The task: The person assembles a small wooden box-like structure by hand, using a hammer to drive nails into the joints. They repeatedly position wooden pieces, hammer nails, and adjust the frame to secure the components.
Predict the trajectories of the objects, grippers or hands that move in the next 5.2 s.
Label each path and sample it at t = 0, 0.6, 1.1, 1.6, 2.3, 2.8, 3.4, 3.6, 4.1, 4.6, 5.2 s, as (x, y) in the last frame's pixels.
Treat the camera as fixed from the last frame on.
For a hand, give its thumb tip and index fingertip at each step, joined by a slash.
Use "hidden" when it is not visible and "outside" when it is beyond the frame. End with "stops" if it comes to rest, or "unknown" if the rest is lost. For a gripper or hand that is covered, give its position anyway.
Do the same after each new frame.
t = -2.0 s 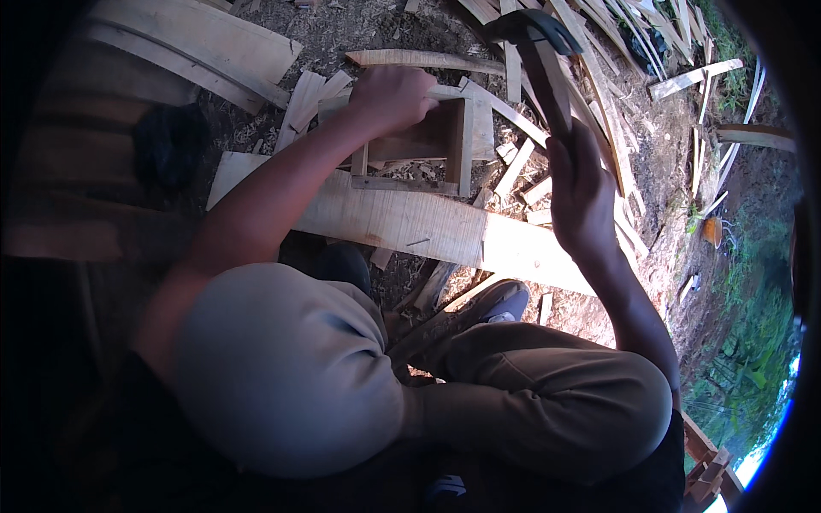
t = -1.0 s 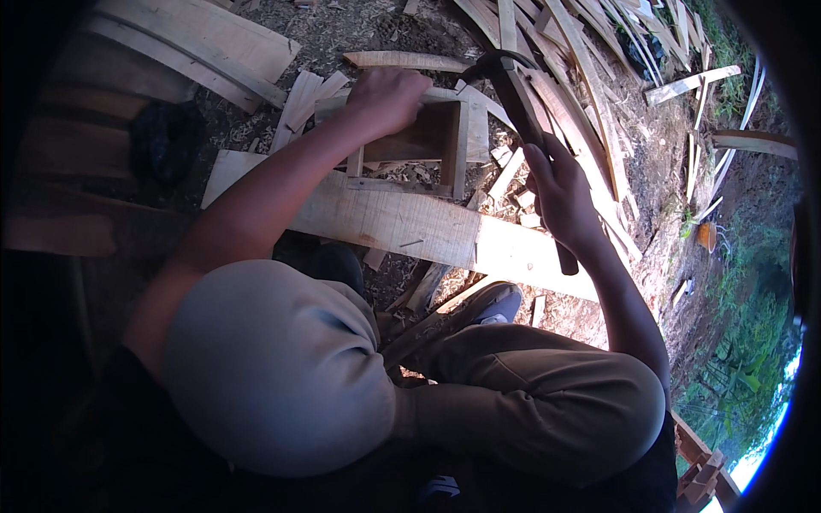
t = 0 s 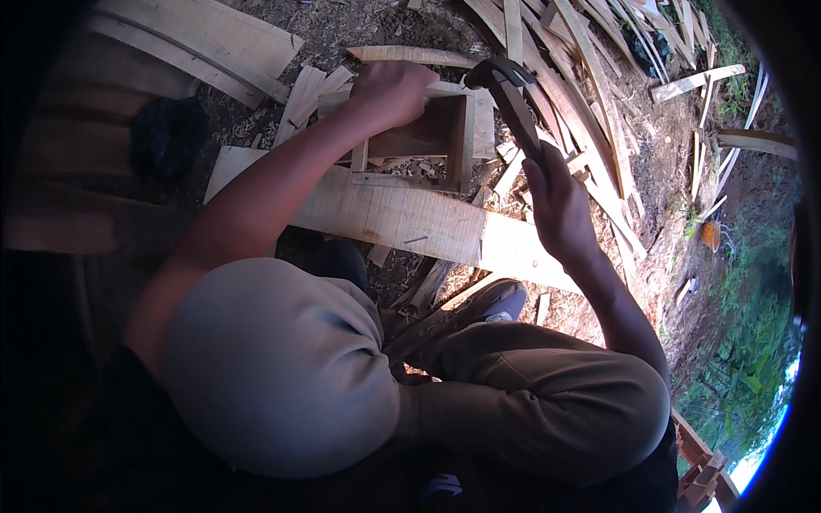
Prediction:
claw hammer with wooden handle: (525, 131) (597, 111) (556, 107) (530, 121) (535, 125) (574, 102) (549, 100) (536, 109) (563, 95) (527, 128) (535, 112)
right hand: (529, 165)/(533, 151) (561, 148)/(564, 134) (558, 137)/(556, 133) (535, 149)/(542, 135) (534, 152)/(541, 140) (562, 140)/(564, 131) (550, 134)/(553, 117) (545, 145)/(549, 124) (557, 135)/(560, 115) (533, 168)/(540, 141) (540, 145)/(543, 131)

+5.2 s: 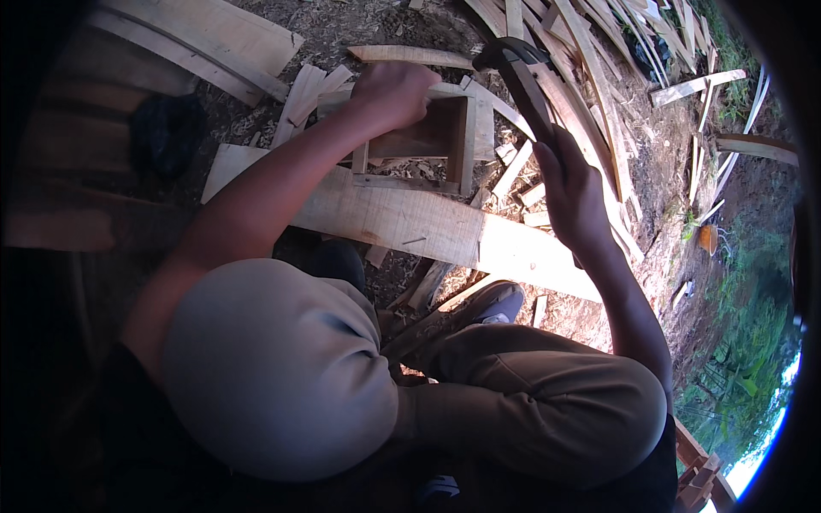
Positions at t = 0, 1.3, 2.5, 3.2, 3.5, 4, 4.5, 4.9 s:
claw hammer with wooden handle: (536, 115) (560, 110) (547, 115) (527, 124) (524, 130) (552, 114) (523, 137) (534, 119)
right hand: (540, 149)/(544, 134) (554, 149)/(559, 140) (544, 155)/(552, 140) (534, 157)/(536, 151) (527, 165)/(536, 154) (546, 153)/(554, 144) (530, 171)/(540, 163) (543, 154)/(549, 148)

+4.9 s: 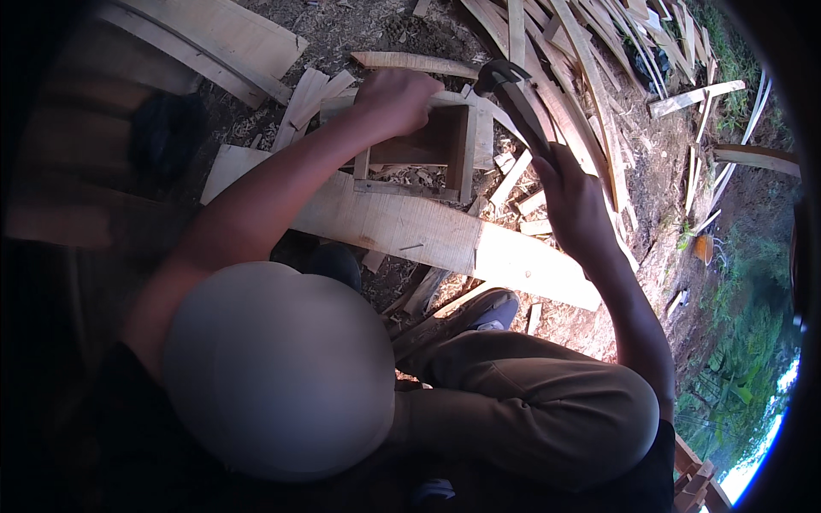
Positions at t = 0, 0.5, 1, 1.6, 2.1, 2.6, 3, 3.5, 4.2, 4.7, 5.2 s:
claw hammer with wooden handle: (530, 128) (549, 158) (520, 175) (515, 178) (529, 162) (534, 138) (538, 150) (561, 150) (545, 155) (553, 163) (563, 120)
small wooden box frame: (416, 146) (410, 147) (408, 145) (404, 147) (456, 162) (487, 157) (476, 156) (493, 156) (459, 166) (412, 139) (422, 140)
left hand: (420, 105)/(431, 90) (416, 108)/(430, 98) (434, 117)/(437, 100) (425, 115)/(432, 98) (432, 108)/(473, 99) (463, 127)/(498, 95) (449, 160)/(492, 115) (454, 173)/(516, 126) (444, 121)/(465, 94) (431, 108)/(422, 100) (439, 103)/(443, 92)
right hand: (539, 163)/(544, 157) (544, 172)/(543, 175) (514, 189)/(512, 191) (509, 192)/(503, 192) (486, 191)/(506, 168) (483, 199)/(532, 154) (486, 212)/(523, 157) (500, 214)/(544, 149) (505, 182)/(525, 151) (519, 181)/(536, 165) (568, 146)/(568, 139)

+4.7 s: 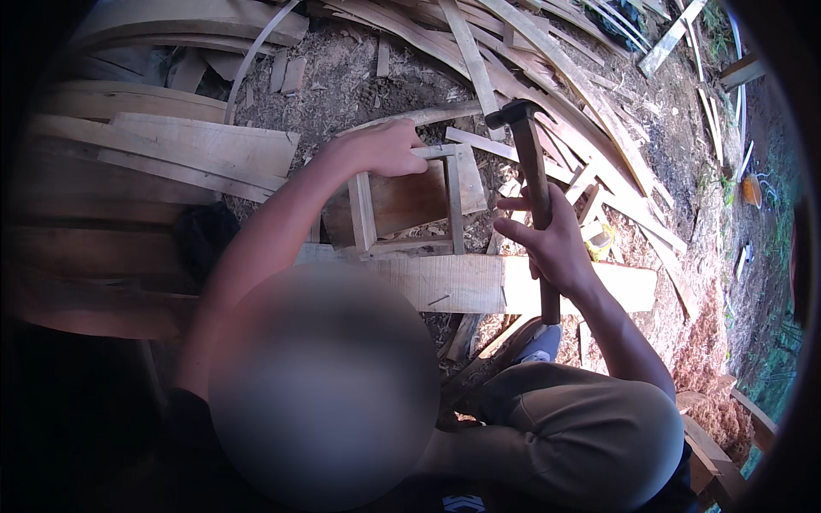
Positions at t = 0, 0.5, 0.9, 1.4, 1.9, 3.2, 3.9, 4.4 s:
claw hammer with wooden handle: (536, 186) (517, 144) (520, 136) (518, 149) (505, 116) (532, 94) (511, 153) (516, 120)
small wooden box frame: (408, 201) (419, 199) (425, 196) (423, 199) (423, 198) (418, 199) (428, 197) (424, 195)
left hand: (413, 168)/(408, 160) (421, 160)/(424, 146) (422, 158)/(430, 144) (422, 157)/(436, 137) (422, 157)/(429, 143) (418, 156)/(423, 147) (429, 157)/(432, 146) (421, 158)/(424, 148)
right hand: (502, 219)/(524, 193) (528, 171)/(532, 161) (531, 165)/(531, 149) (535, 182)/(530, 149) (525, 164)/(519, 120) (531, 167)/(535, 136) (521, 187)/(528, 157) (520, 176)/(520, 137)

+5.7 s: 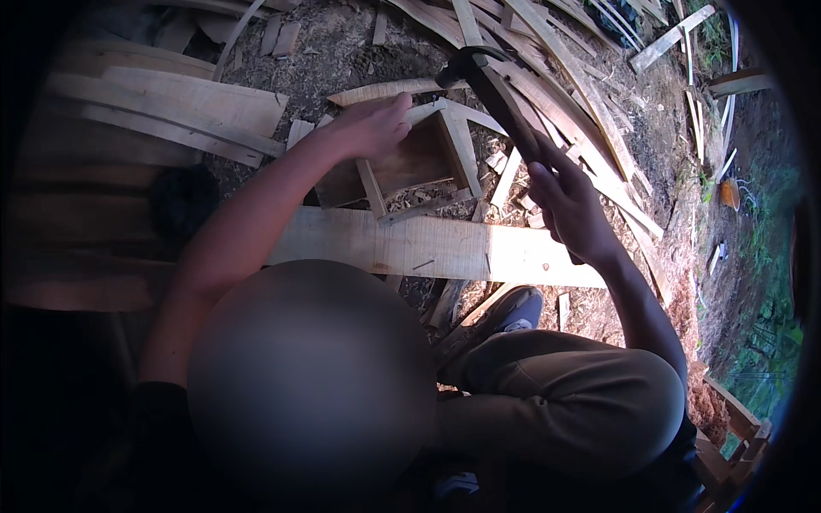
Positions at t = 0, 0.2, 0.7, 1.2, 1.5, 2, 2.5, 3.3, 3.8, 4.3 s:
claw hammer with wooden handle: (520, 133) (514, 129) (501, 132) (512, 111) (508, 116) (516, 84) (510, 108) (504, 132) (535, 83) (507, 108)
right hand: (534, 166)/(525, 146) (528, 176)/(528, 155) (522, 172)/(525, 148) (532, 156)/(541, 149) (531, 156)/(541, 148) (527, 135)/(537, 128) (529, 147)/(539, 136) (525, 173)/(532, 160) (533, 142)/(546, 131) (526, 156)/(537, 149)

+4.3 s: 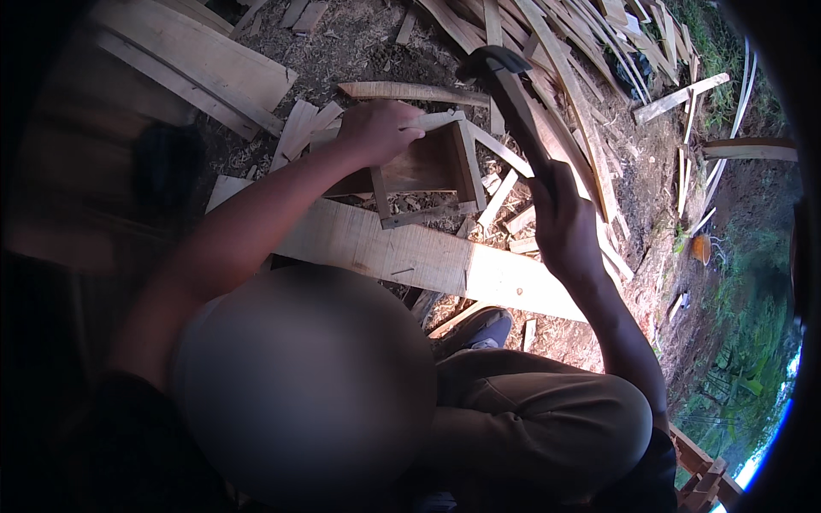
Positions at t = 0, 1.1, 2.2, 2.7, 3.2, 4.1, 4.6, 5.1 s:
claw hammer with wooden handle: (526, 133) (537, 132) (559, 173) (569, 181) (545, 160) (520, 136) (547, 111) (557, 108)
small wooden box frame: (426, 168) (428, 168) (440, 193) (436, 192) (415, 162) stops
left hand: (419, 130)/(415, 108) (419, 133)/(417, 115) (424, 164)/(427, 153) (428, 162)/(437, 151) (406, 123)/(406, 115) (413, 123)/(415, 98) stops
right hand: (534, 183)/(546, 178) (541, 179)/(551, 172) (559, 207)/(559, 220) (566, 207)/(561, 215) (542, 189)/(539, 196) (531, 165)/(537, 159) (548, 153)/(558, 149) (550, 152)/(559, 150)

